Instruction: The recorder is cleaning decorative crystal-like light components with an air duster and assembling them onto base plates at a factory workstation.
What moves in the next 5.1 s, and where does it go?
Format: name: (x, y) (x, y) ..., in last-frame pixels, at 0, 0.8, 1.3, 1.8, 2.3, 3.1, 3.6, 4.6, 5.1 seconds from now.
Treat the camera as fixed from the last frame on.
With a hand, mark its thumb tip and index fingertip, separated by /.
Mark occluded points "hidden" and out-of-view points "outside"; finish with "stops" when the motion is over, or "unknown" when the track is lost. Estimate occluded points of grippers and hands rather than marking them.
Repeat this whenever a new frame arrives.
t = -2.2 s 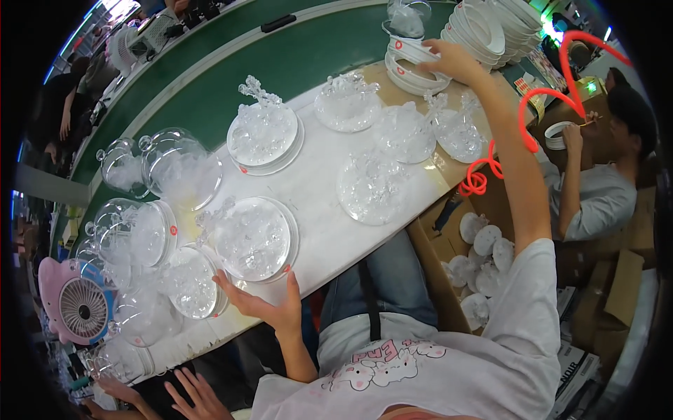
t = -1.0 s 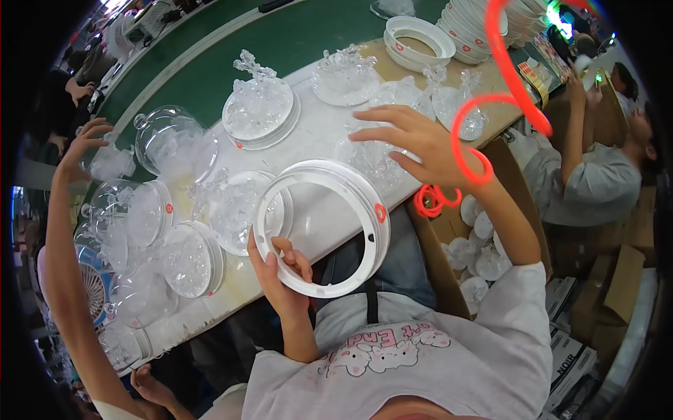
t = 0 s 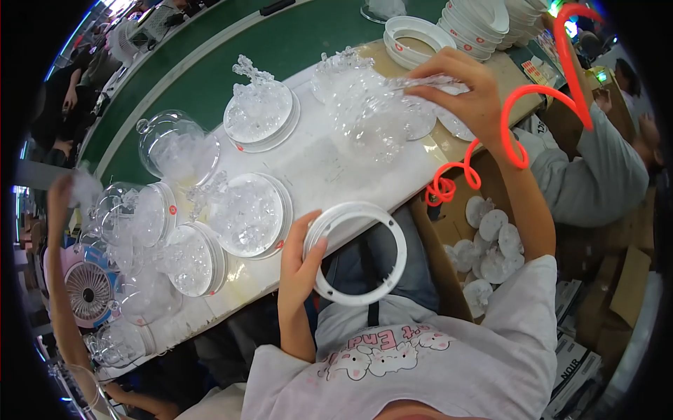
white plastic ring base: (354, 253) (350, 190) stops
clear crystal cross ornament: (370, 113) (364, 166) (350, 177) (347, 178) (346, 176) (338, 174) (340, 171) (345, 181) (349, 183)
left hand: (325, 238)/(320, 214) (371, 240)/(298, 196) (371, 222)/(308, 184) (371, 223)/(306, 183) (363, 221)/(305, 191) (327, 216)/(324, 212) (328, 228)/(326, 226) (363, 227)/(311, 189) (362, 227)/(313, 189)
right hand: (421, 92)/(423, 78) (387, 128)/(389, 113) (355, 140)/(357, 127) (348, 145)/(349, 131) (357, 137)/(357, 124) (362, 130)/(361, 114) (364, 128)/(364, 112) (338, 153)/(341, 137) (340, 151)/(336, 135)

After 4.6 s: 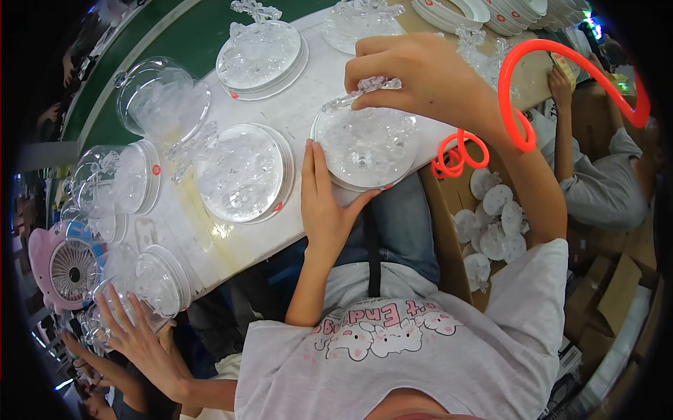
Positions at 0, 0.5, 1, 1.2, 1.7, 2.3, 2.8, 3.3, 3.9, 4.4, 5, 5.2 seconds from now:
white plastic ring base: (363, 150) (363, 150) (364, 148) (362, 149) (366, 146) (279, 161) (268, 159) stops
clear crystal cross ornament: (365, 139) (367, 140) (372, 140) (372, 140) (365, 132) (277, 150) (261, 151) stops
crystal ornament on white base: (244, 172) (244, 172) (244, 172) (244, 172) (242, 172) (192, 212) stops
clear crystal cross ornament: (363, 24) (363, 24) (363, 24) (363, 24) (363, 24) (363, 24) (363, 24) (365, 23) (404, 122) (391, 130) (387, 148) (389, 156)
left hand: (373, 190)/(317, 144) (371, 189)/(320, 143) (367, 186)/(318, 141) (362, 194)/(314, 153) (282, 200)/(191, 193) (231, 225)/(159, 236) (235, 248)/(162, 271) (312, 197)/(302, 160) (362, 190)/(323, 140) (346, 188)/(310, 148) (334, 193)/(313, 165) (333, 200)/(317, 175)
right hand: (359, 104)/(365, 86) (359, 102)/(355, 83) (358, 101)/(355, 78) (377, 121)/(379, 53) (393, 186)/(411, 90) (313, 194)/(311, 99) (384, 11)/outside (461, 45)/(454, 26) (499, 178)/(495, 167) (479, 195)/(476, 180) (469, 233)/(464, 211) (471, 239)/(465, 217)

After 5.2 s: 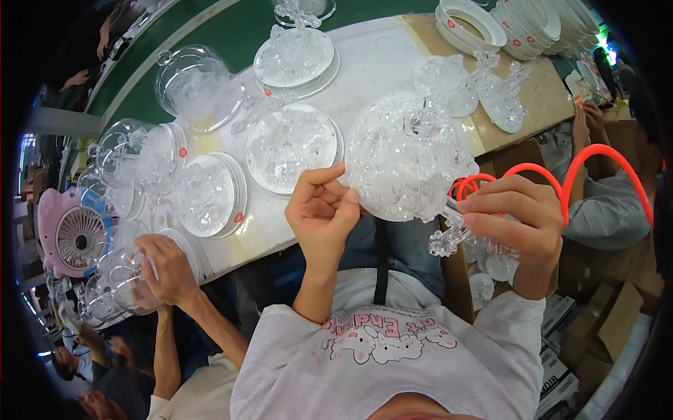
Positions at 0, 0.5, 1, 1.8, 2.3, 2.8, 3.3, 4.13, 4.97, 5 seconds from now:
clear crystal cross ornament: (408, 156) (404, 168) (408, 171) (401, 184) (401, 196) (402, 199) stops
left hand: (354, 193)/(341, 168) (347, 197)/(338, 183) (355, 206)/(345, 175) (345, 190)/(338, 195) (347, 192)/(344, 200) (349, 198)/(348, 193) (352, 202)/(349, 196) (349, 214)/(351, 197) stops
right hand: (478, 235)/(473, 211) (473, 238)/(466, 224) (473, 239)/(469, 224) (464, 244)/(456, 236) (459, 252)/(453, 250) (459, 255)/(454, 256) (461, 258)/(455, 258) (464, 256)/(460, 259) stops

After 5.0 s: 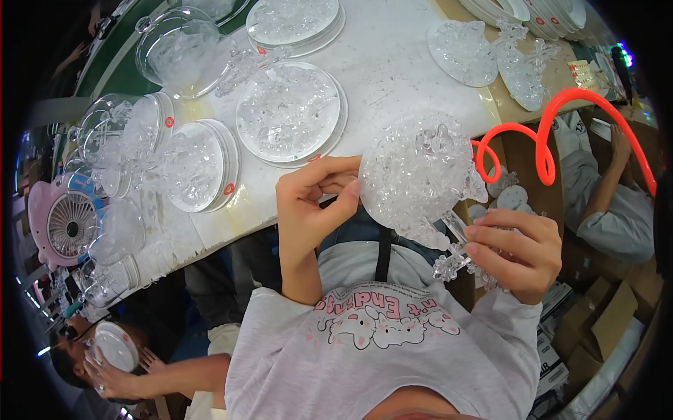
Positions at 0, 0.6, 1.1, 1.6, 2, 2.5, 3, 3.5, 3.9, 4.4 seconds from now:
clear crystal cross ornament: (420, 173) (419, 174) (421, 179) (423, 178) (426, 171) (423, 178) (425, 176) (416, 194) stops
left hand: (354, 185)/(360, 162) (356, 176)/(360, 164) (360, 184)/(365, 165) (361, 179)/(365, 164) (370, 188)/(374, 156) (367, 174)/(366, 165) (367, 179)/(369, 164) (365, 184)/(354, 190) (363, 197)/(362, 187) (365, 194)/(360, 188)
right hand: (480, 242)/(479, 246) (477, 242)/(476, 242) (479, 245)/(480, 244) (480, 247)/(479, 241) (481, 245)/(480, 238) (477, 247)/(477, 240) (481, 244)/(482, 244) (470, 263)/(471, 271) stops

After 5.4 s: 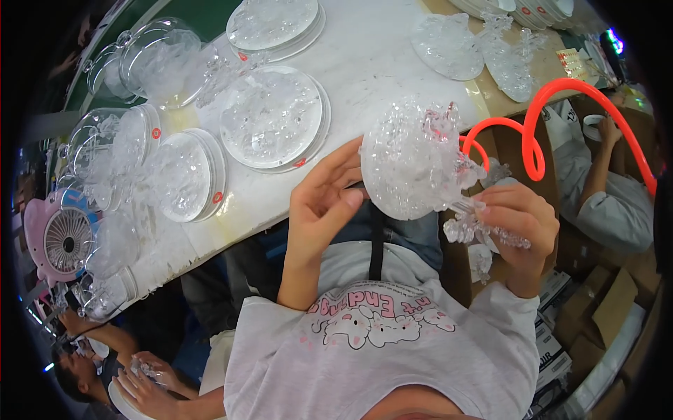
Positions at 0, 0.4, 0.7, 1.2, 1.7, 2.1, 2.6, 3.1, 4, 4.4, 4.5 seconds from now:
clear crystal cross ornament: (415, 159) (417, 154) (422, 149) (418, 147) (419, 147) (418, 162) (391, 184) (360, 162) (410, 171) (408, 178) (407, 181)
left hand: (359, 188)/(356, 139) (373, 197)/(354, 134) (377, 192)/(354, 132) (386, 203)/(374, 168) (378, 196)/(369, 177) (365, 205)/(370, 191) (319, 161)/(380, 144) (287, 184)/(330, 138) (355, 209)/(354, 165) (349, 211)/(360, 182) (347, 210)/(358, 189)
right hand: (480, 225)/(482, 209) (479, 216)/(481, 200) (481, 209)/(484, 192) (472, 212)/(479, 192) (474, 228)/(477, 206) (482, 210)/(495, 191) (461, 244)/(459, 241) (450, 228)/(457, 162) (489, 193)/(501, 170) (483, 207)/(495, 185) (481, 210)/(492, 187)

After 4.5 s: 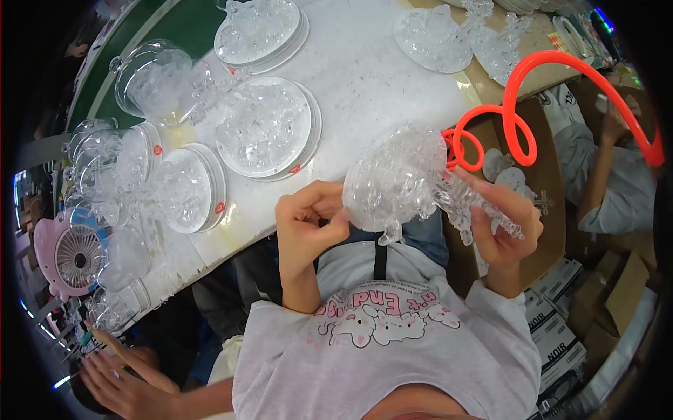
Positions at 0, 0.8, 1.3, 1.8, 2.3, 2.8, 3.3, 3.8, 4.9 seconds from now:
left hand: (342, 213)/(351, 191) (354, 215)/(360, 198) (354, 216)/(361, 194) (358, 203)/(363, 187) (354, 209)/(360, 182) (360, 211)/(367, 172) (359, 209)/(362, 176) (355, 202)/(344, 214) (348, 221)/(362, 197)
right hand: (475, 203)/(482, 179) (476, 211)/(480, 186) (475, 213)/(481, 190) (476, 201)/(479, 179) (479, 201)/(487, 180) (482, 197)/(488, 177) (479, 197)/(488, 177) (466, 215)/(468, 193) (459, 230)/(457, 209)

